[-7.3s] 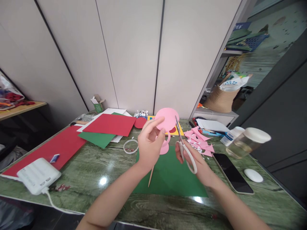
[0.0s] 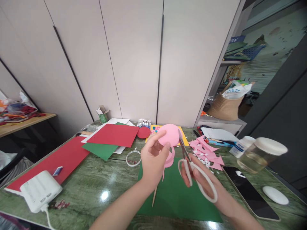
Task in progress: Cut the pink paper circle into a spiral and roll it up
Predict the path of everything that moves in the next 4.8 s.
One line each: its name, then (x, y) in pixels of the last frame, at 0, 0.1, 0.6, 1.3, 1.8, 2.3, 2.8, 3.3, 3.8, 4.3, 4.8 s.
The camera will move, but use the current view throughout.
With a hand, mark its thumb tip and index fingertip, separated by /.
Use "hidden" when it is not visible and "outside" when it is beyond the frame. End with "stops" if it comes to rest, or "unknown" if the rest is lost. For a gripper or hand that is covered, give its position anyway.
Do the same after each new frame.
right hand: (190, 166)/(189, 177) (190, 167)/(190, 177) (190, 167)/(186, 175) (189, 167)/(187, 177) (188, 167)/(187, 177) (186, 168)/(186, 178) (184, 169)/(187, 178) (186, 168)/(185, 175) stops

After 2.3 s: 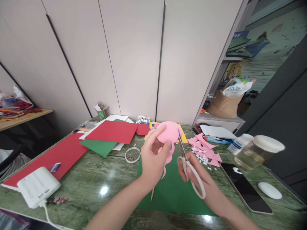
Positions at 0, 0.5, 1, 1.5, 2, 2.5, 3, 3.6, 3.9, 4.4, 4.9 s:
left hand: (170, 141)/(166, 127) (168, 140)/(163, 126) (169, 142)/(167, 127) (170, 142)/(168, 129) (167, 139)/(169, 132) (169, 142)/(169, 132) (169, 141)/(170, 132) (167, 140)/(167, 131) (169, 141)/(170, 132) (169, 141)/(170, 132) (169, 141)/(168, 130)

